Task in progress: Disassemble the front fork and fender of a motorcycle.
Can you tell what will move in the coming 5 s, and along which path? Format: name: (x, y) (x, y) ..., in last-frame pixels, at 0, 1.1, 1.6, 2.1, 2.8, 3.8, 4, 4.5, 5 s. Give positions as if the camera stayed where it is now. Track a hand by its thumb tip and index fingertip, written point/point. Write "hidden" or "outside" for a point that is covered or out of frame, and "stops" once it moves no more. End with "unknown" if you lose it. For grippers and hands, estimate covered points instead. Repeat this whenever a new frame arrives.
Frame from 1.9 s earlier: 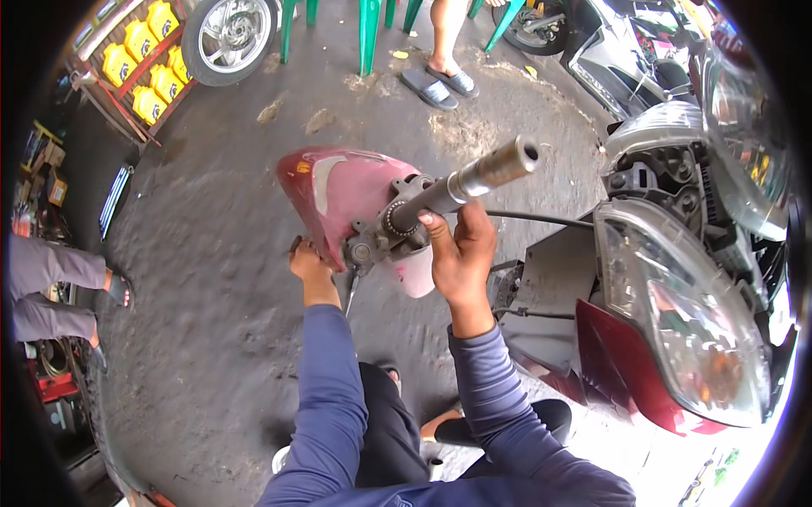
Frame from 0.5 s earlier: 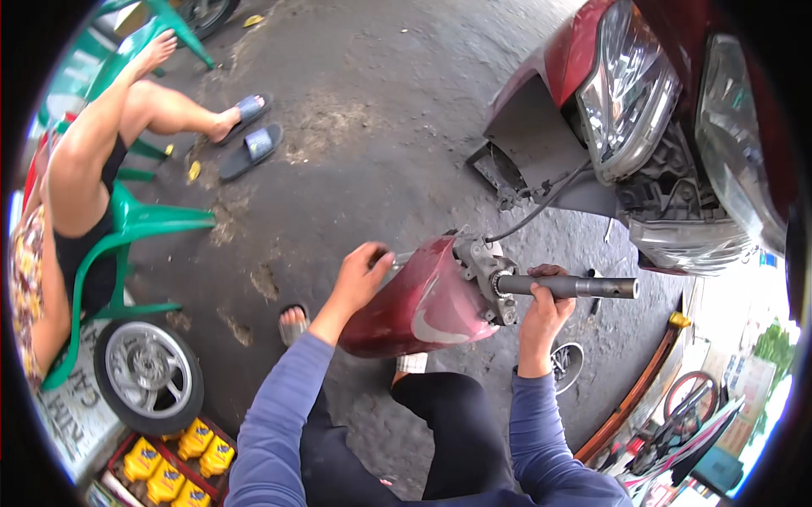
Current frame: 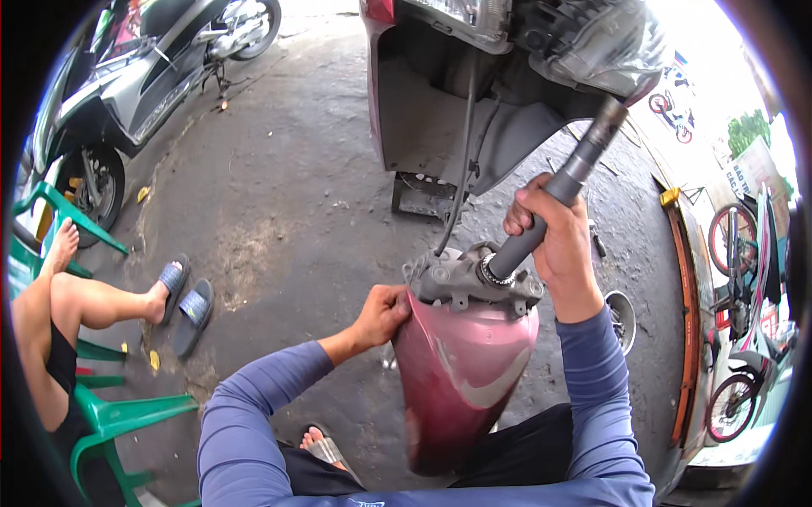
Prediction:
front fork with red fender: (472, 304) (458, 257) (458, 255) (463, 252) (457, 244) stops
teal cordless impact wrench: hidden hidden hidden hidden (508, 101) (508, 101) (508, 101) (486, 90) (530, 82)
long chrome socket: hidden hidden hidden hidden (523, 330) (562, 385) (619, 248) hidden hidden
left hand: (414, 308)/(409, 313) (438, 298)/(419, 292) (410, 302)/(392, 280) (436, 275)/(421, 231) (449, 448)/(454, 439) (552, 399)/(541, 405) (618, 248)/(604, 254) (495, 99)/(461, 79) (539, 89)/(511, 74)
right hand: (522, 192)/(533, 194) (491, 135)/(491, 135) (528, 190)/(541, 150) (548, 282)/(553, 263) (571, 364)/(585, 359) (557, 365)/(566, 358) (538, 311)/(548, 303) (544, 288)/(561, 282) (544, 286)/(563, 279)

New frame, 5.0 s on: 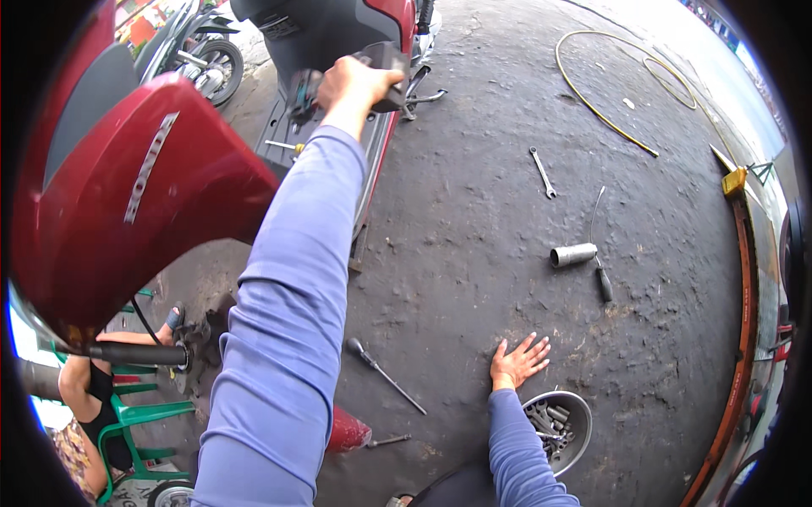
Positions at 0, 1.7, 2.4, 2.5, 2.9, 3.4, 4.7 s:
front fork with red fender: (203, 349) (203, 349) (217, 379) stops
teal cordless impact wrench: (349, 84) (212, 447) (226, 427) (225, 424) (206, 416) (214, 418) (221, 445)
long chrome socket: hidden (172, 399) (243, 382) (244, 378) (227, 379) (238, 375) (248, 403)
left hand: (398, 77)/(355, 73) (179, 388)/(193, 399) (186, 355)/(212, 350) (190, 358)/(216, 356) (199, 365)/(219, 364) (198, 362)/(214, 363) (203, 364)/(216, 369)
right hand: (505, 343)/(538, 334) (212, 439)/(216, 430) (231, 409)/(238, 401) (228, 400)/(233, 396) (205, 396)/(212, 395) (217, 397)/(224, 393) (227, 422)/(234, 413)

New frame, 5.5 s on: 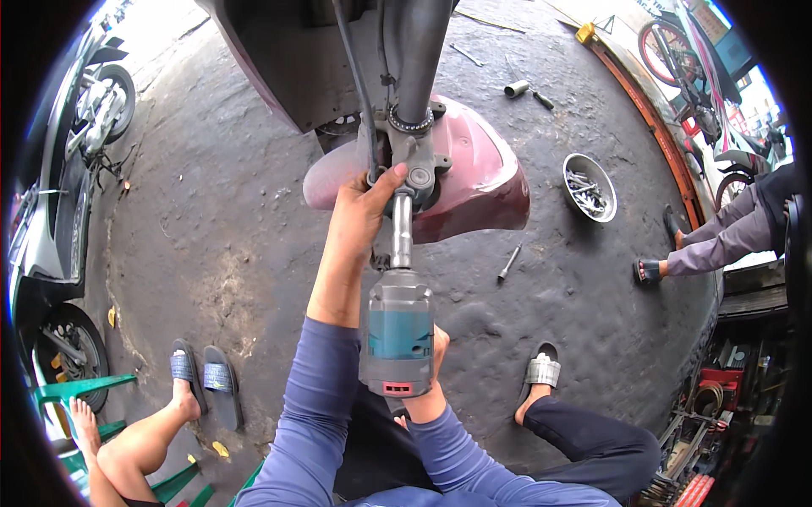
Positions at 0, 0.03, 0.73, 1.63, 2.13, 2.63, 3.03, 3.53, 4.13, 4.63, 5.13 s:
teal cordless impact wrench: (401, 333) (402, 333) (405, 350) (456, 361) stops
long chrome socket: (402, 229) (403, 229) (402, 245) (412, 255) (415, 236) (400, 244) (422, 321) hidden hidden (435, 325) (435, 325)
black brake hose with bracket: (367, 114) (367, 114) (367, 114) (367, 114) (367, 114) (367, 114) (367, 114) (352, 138) (340, 146) (274, 127) hidden
silver clamp bolt: (393, 206) (393, 206) (393, 206) (393, 206) (393, 206) (393, 206) (393, 206) (378, 252) (393, 261) (491, 158) (492, 156)
left hand: (401, 163)/(408, 177) (402, 164)/(408, 177) (403, 165)/(411, 177) (410, 167)/(416, 184) (408, 171)/(410, 188) (396, 173)/(400, 188) (396, 174)/(402, 183) (396, 167)/(406, 180) (379, 168)/(385, 180) (281, 146)/(288, 154) (266, 132)/(273, 125)
right hand: (373, 328)/(393, 304) (372, 328)/(391, 305) (373, 338)/(385, 316) (442, 283)/(413, 287) (394, 260)/(389, 249) (398, 261)/(394, 255) (413, 325)/(430, 312) (401, 264)/(405, 255) (404, 268)/(400, 281) (513, 115)/(497, 122) (505, 115)/(489, 121)

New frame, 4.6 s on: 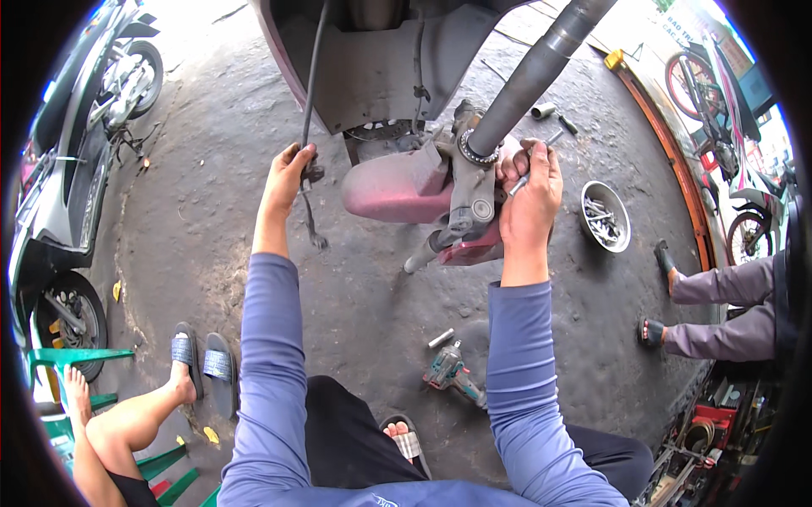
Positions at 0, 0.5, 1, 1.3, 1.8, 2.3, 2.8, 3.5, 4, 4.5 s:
front fork with red fender: (459, 196) (457, 193) (456, 189) (474, 190) (479, 181) (484, 180) stops
silver clamp bolt: (519, 185) (517, 183) (548, 150) (522, 296) (525, 246) (512, 242) (509, 241) (501, 239) (508, 231) (490, 246)
left hand: (310, 146)/(315, 154) (295, 129)/(302, 124) (425, 142)/(413, 119) (445, 133)/(433, 121) (450, 131)/(433, 119) (458, 138)/(436, 126) (465, 138)/(437, 124) (462, 141)/(433, 123) stops
right hand: (543, 143)/(526, 148) (535, 142)/(519, 147) (536, 161)/(527, 173) (521, 284)/(527, 275) (517, 254)/(521, 240) (484, 242)/(491, 241) (488, 231)/(497, 230) (494, 213)/(490, 234) (493, 208)/(474, 234) (486, 278)/(485, 266)

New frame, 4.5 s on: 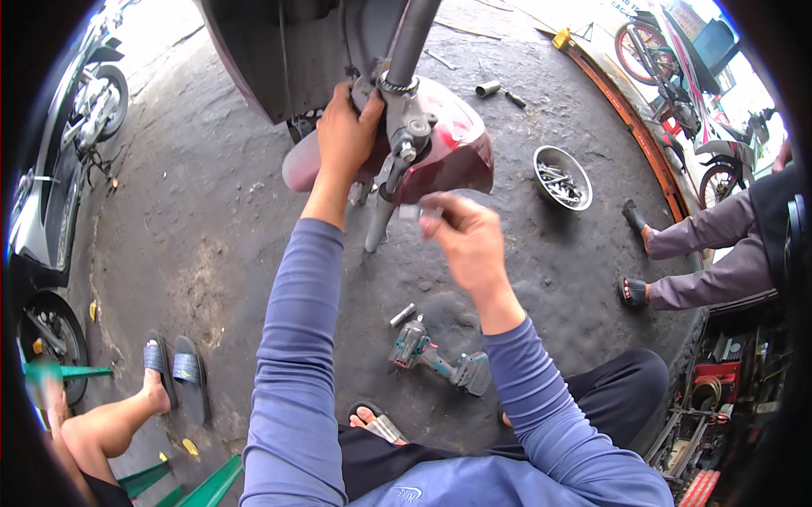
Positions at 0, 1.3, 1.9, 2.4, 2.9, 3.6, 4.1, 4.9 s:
front fork with red fender: (412, 131) (408, 131) (403, 131) (400, 133) stops
teal cordless impact wrench: (431, 355) (431, 355) (431, 355) (419, 349) (448, 320) (436, 287) (415, 286) (415, 276)
long chrome socket: (403, 314) (397, 320) (428, 307) (426, 307) (412, 237) (401, 192) (395, 187) (392, 180)
left hand: (379, 95)/(355, 88) (372, 90)/(353, 85) (364, 94)/(351, 89) (361, 94)/(344, 92) (357, 97)/(341, 93) stops
right hand: (423, 223)/(420, 211) (398, 309)/(394, 307) (418, 315)/(428, 313) (422, 361)/(430, 345) (425, 325)/(437, 280) (423, 293)/(422, 272) (396, 296)/(403, 282) (391, 293)/(395, 285)

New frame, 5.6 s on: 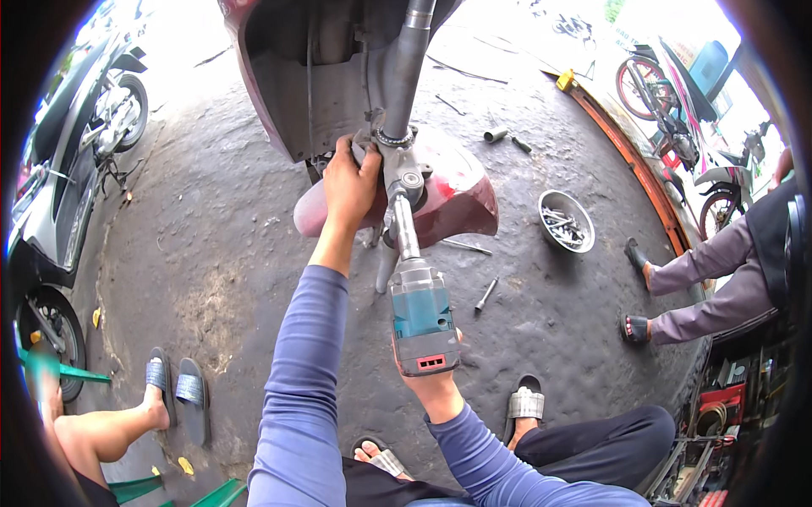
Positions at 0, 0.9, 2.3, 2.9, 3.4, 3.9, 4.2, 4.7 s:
front fork with red fender: (412, 177) (411, 178) (410, 179) (386, 181) (380, 182) (388, 182) (383, 182) (402, 185)
teal cordless impact wrench: (422, 317) (418, 317) (474, 367) (477, 369) (477, 369) (477, 369) (477, 369) (466, 373)
long chrome socket: (405, 227) (401, 226) (434, 300) (445, 343) (445, 343) (445, 343) (445, 343) (435, 345)
silver clamp bolt: (403, 213) (403, 213) (403, 213) (403, 213) (382, 218) (542, 262) stops
left hand: (373, 147)/(359, 140) (371, 146)/(356, 139) (371, 145)/(358, 141) (339, 154)/(321, 147) (356, 224)/(343, 240) (460, 296)/(454, 298) (398, 210)/(351, 203) (376, 177)/(357, 170)
right hand: (390, 333)/(397, 325) (389, 335)/(394, 324) (458, 363)/(461, 336) (470, 297)/(476, 277) (440, 170)/(441, 142) (444, 170)/(447, 143) (441, 171)/(445, 144) (472, 383)/(461, 356)

